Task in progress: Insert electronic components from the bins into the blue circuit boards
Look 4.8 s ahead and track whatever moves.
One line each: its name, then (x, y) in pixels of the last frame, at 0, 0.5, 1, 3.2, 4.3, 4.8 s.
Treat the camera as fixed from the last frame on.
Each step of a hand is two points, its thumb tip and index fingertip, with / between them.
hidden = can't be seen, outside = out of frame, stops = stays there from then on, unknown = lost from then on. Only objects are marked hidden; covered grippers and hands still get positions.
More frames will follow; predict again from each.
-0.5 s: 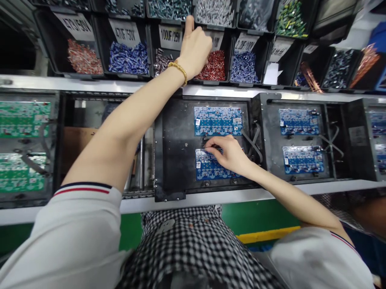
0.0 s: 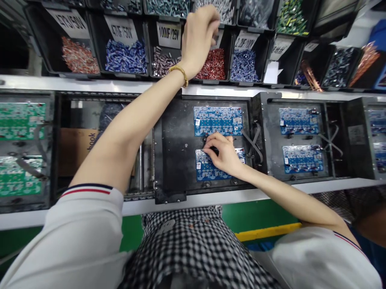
small grey component: hidden (217, 136) (230, 164) hidden hidden hidden
left hand: (217, 23)/(216, 25) (212, 134)/(215, 142) (215, 145)/(222, 151) unknown
right hand: (204, 148)/(205, 151) (217, 141)/(216, 143) (231, 166)/(231, 167) (210, 177)/(211, 176) (210, 128)/(209, 130) (208, 131)/(208, 133)

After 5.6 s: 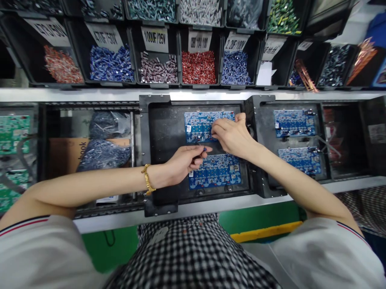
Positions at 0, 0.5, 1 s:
bunch of small dark capacitors: (204, 151) (204, 159) hidden
left hand: (204, 149)/(212, 151) (209, 152)/(218, 153) (208, 156)/(216, 155)
right hand: (214, 133)/(212, 135) (225, 136)/(223, 139) (226, 134)/(228, 135)

